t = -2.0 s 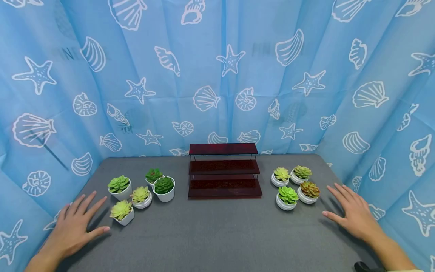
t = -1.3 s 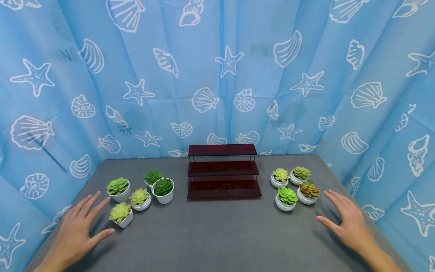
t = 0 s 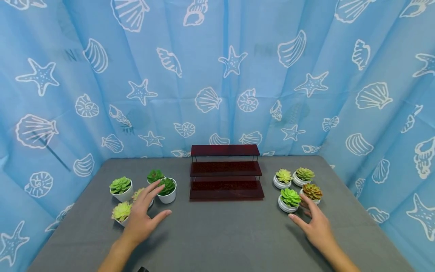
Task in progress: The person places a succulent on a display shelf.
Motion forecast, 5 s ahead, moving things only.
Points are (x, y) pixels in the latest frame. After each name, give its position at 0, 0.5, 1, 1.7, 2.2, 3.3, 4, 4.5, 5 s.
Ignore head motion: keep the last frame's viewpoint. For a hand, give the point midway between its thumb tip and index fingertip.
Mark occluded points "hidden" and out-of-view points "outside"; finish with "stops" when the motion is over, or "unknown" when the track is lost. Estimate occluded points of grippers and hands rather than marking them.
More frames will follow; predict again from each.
bright green succulent in round white pot: (290, 200) (290, 200) (288, 199) (281, 198) (273, 182) (255, 142) (249, 142) stops
left hand: (172, 199) (191, 195) (202, 188) (202, 179) stops
right hand: (298, 204) (294, 198) (292, 198) (284, 198) (277, 182) (259, 141) (254, 139) (260, 138) (272, 141)

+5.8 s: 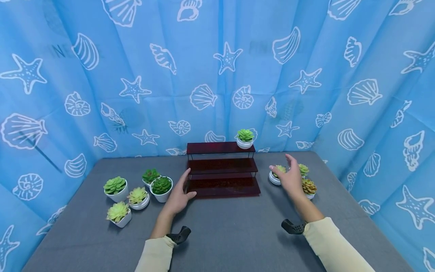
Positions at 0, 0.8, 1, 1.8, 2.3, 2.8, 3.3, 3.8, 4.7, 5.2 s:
pale yellow-green succulent in round white pot: (277, 175) (277, 175) (278, 174) (275, 174) (270, 163) (254, 159) (248, 160) stops
right hand: (284, 160) (282, 168) (283, 169) (280, 172) (274, 161) (259, 157) (253, 158) (252, 160) (272, 165) (293, 171)

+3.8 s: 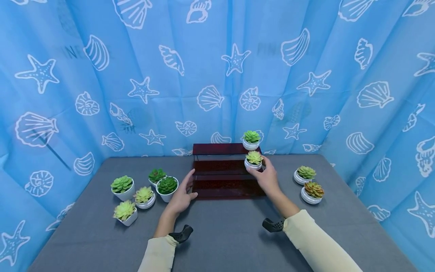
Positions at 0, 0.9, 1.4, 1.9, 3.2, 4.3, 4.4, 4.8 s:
reddish-brown succulent in round white pot: (313, 193) (313, 193) (313, 193) (313, 193) (305, 194) (275, 188) (272, 188) (260, 185)
right hand: (258, 162) (279, 167) (300, 174) (316, 181) (309, 193) (279, 187) (276, 187) (265, 185)

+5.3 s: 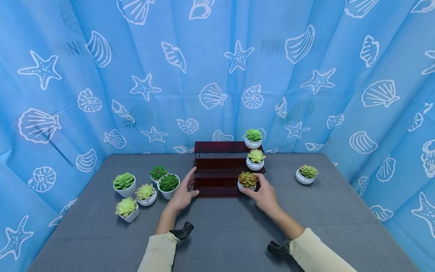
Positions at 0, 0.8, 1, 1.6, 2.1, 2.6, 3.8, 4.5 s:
reddish-brown succulent in round white pot: (247, 183) (233, 181) stops
olive-green succulent in round white pot: (307, 175) (307, 175) (307, 175) (307, 175) (307, 175) hidden (307, 175) (300, 182)
right hand: (251, 181) (237, 180) (237, 179) (247, 180) (271, 169) (296, 163) (311, 171) (304, 180)

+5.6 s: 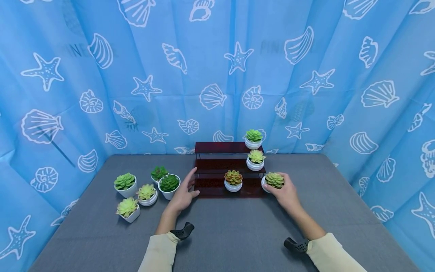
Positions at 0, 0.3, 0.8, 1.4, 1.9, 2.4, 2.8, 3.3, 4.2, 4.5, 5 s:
olive-green succulent in round white pot: (273, 183) (266, 182) (263, 182) (258, 182) stops
left hand: (201, 179) (202, 179) (202, 179) (202, 179) (202, 179) (203, 179) (208, 183) (197, 172) (130, 171) (126, 176) (129, 181)
right hand: (275, 180) (269, 180) (265, 180) stops

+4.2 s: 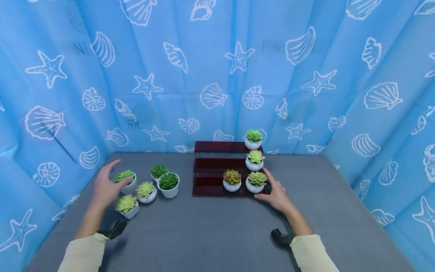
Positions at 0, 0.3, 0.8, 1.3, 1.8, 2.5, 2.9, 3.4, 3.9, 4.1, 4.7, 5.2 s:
green succulent in tapered white pot: (126, 181) (126, 181) (125, 181) (120, 181) (123, 173) (163, 181) (184, 188) (198, 185) (205, 180) stops
left hand: (130, 169) (126, 173) (129, 178) (124, 179) (126, 170) (169, 178) (190, 185) (203, 183) (208, 178) (210, 176) (209, 177) (203, 178)

